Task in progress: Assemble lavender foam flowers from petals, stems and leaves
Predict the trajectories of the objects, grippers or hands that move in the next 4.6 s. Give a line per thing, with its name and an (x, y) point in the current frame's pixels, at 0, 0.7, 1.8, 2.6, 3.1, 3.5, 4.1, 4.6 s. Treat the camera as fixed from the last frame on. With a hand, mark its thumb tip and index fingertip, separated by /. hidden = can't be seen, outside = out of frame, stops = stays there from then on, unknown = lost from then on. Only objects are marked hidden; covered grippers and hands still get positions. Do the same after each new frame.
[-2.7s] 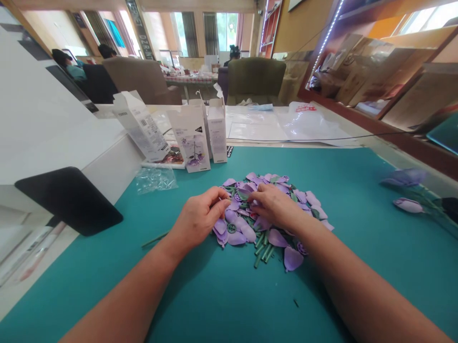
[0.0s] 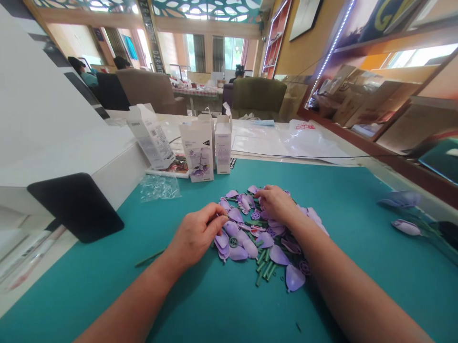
long green flower stem: (159, 254) (159, 252) (171, 251) (166, 252) (164, 249) (164, 246) (165, 244) (168, 239)
short green stem connector: hidden hidden (245, 231) (238, 225) (240, 229) (240, 231) (240, 226) (237, 227)
left hand: (226, 217)/(226, 223) (225, 219)/(225, 223) (238, 233)/(239, 235) (234, 229)/(238, 222) (234, 231)/(231, 241) (234, 232)/(231, 241) (232, 230)/(232, 236) (231, 229)/(228, 236)
right hand: (262, 199)/(255, 198) (260, 200)/(259, 202) (252, 231)/(247, 233) (246, 223)/(240, 226) (248, 226)/(243, 229) (246, 230)/(242, 232) (248, 226)/(246, 230) (244, 228)/(248, 236)

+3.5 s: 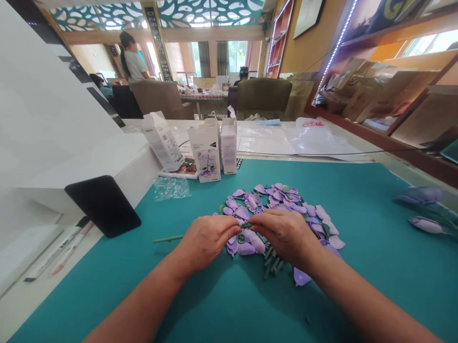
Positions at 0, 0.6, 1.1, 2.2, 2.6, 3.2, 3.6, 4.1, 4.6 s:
long green flower stem: (177, 238) (179, 236) (181, 233) (176, 241) (180, 240) (185, 238) (185, 239) (186, 239) (191, 240)
short green stem connector: (246, 226) (247, 222) (244, 223) (237, 213) hidden hidden hidden hidden hidden
left hand: (241, 226)/(239, 235) (239, 225)/(239, 230) (238, 224)/(236, 231) (237, 218)/(238, 218) (241, 222)/(238, 229) (244, 226)/(240, 232) (244, 226)/(240, 232) (246, 228)/(243, 233) (249, 235)/(247, 240)
right hand: (253, 224)/(248, 227) (254, 221)/(253, 225) (251, 223)/(254, 231) (283, 197)/(280, 201) (278, 206)/(274, 211) (316, 256)/(310, 261) (309, 244)/(305, 248) (312, 259)/(309, 260) (307, 247)/(304, 250)

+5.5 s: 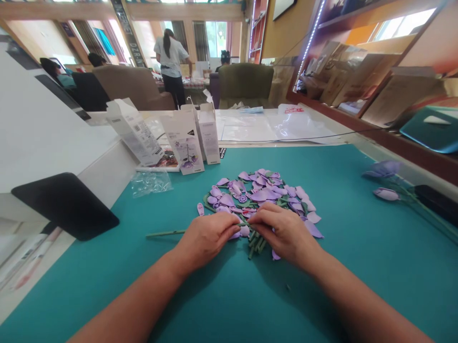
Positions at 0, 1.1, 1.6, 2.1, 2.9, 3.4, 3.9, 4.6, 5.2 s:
long green flower stem: (178, 232) (175, 233) (176, 232) (178, 233) (176, 233) (171, 244) (169, 241) (172, 244) (173, 242)
left hand: (238, 228)/(239, 230) (235, 224)/(237, 227) (235, 225)/(235, 228) (235, 225)/(235, 229) (232, 222)/(237, 219) (228, 233)/(244, 213) (229, 228)/(239, 218) (235, 231)/(243, 226) (235, 230)/(242, 227)
right hand: (254, 223)/(248, 228) (275, 281)/(273, 237) (258, 241)/(257, 208) (242, 221)/(242, 226) (265, 203)/(259, 206) (250, 222)/(245, 223) (253, 217)/(249, 221) stops

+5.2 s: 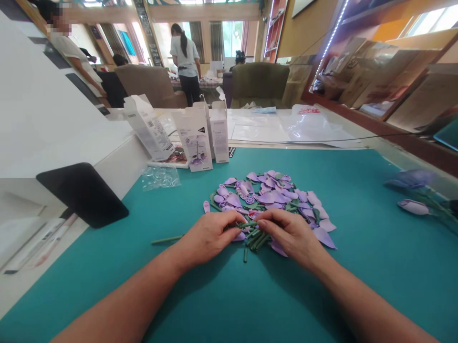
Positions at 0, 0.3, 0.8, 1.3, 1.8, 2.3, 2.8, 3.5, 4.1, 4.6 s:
long green flower stem: (177, 238) (181, 233) (179, 232) (172, 232) (172, 236) (173, 236) (176, 238) (179, 235) (184, 235) (187, 234)
green star-shaped sepal: hidden hidden hidden hidden hidden (274, 214) (267, 220) (267, 223) (256, 231) (256, 232)
left hand: (240, 232)/(248, 230) (242, 230)/(243, 235) (238, 222)/(235, 226) (235, 218)/(234, 221) (232, 222)/(238, 220) (234, 225)/(240, 222) (238, 228)/(244, 224) (243, 231)/(246, 229) (244, 233)/(248, 236) (245, 232)/(243, 240)
right hand: (258, 222)/(255, 226) (254, 226)/(253, 233) (322, 194)/(317, 197) (301, 223)/(292, 215) (307, 209)/(296, 204) (273, 212)/(271, 209) (266, 217)/(266, 218) (266, 221)/(265, 223) (257, 228)/(256, 229) (255, 228)/(255, 231)

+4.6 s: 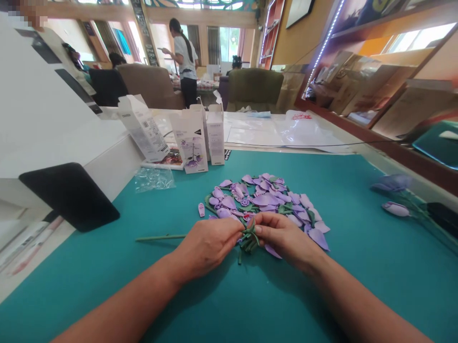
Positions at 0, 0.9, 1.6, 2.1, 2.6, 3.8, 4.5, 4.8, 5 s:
long green flower stem: (181, 236) (180, 235) (179, 235) (177, 238) (173, 242) (160, 235) (160, 235) (153, 231) (153, 230)
green star-shaped sepal: (250, 233) (249, 231) (250, 231) (251, 231) (249, 235) (230, 215) (229, 213) (222, 204) (220, 203)
left hand: (239, 233)/(238, 241) (239, 232)/(238, 241) (239, 233)/(239, 240) (239, 233)/(241, 240) (238, 238)/(238, 244) (224, 219)/(229, 220) (227, 217)/(229, 216) (220, 208)/(222, 209) (218, 206)/(220, 206)
right hand: (250, 229)/(250, 232) (249, 228)/(251, 232) (249, 229)/(250, 233) (249, 231)/(248, 233) (247, 231)/(248, 236) (288, 197)/(283, 195) (300, 191)/(296, 192) (287, 199)/(280, 200) (281, 209)/(275, 210)

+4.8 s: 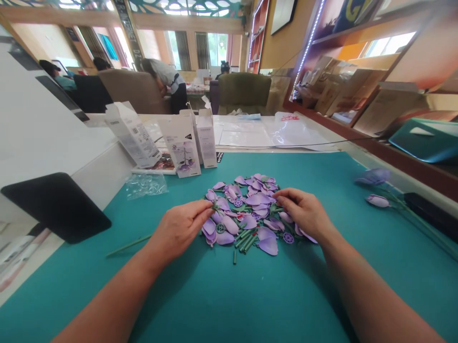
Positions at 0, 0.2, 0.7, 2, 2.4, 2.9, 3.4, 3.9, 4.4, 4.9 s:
green star-shaped sepal: (215, 207) (213, 205) (215, 206) (213, 205) (213, 205) (213, 205) (214, 206) (214, 207) (216, 209) (221, 214)
left hand: (213, 210)/(216, 211) (212, 208)/(214, 209) (213, 210)/(215, 209) (211, 209)/(214, 206) (211, 209)/(213, 207) (210, 208)/(213, 207) (211, 208)/(214, 209) (211, 210)/(217, 211) (213, 213)/(217, 214) (218, 218)/(222, 220)
right hand: (278, 198)/(272, 199) (273, 208)/(268, 209) (280, 219)/(273, 213) (296, 194)/(290, 195) (285, 196)/(275, 196) (261, 204)/(256, 196) (265, 195)/(262, 196) (246, 190)/(242, 195) (243, 189)/(245, 185) (239, 214)/(235, 207)

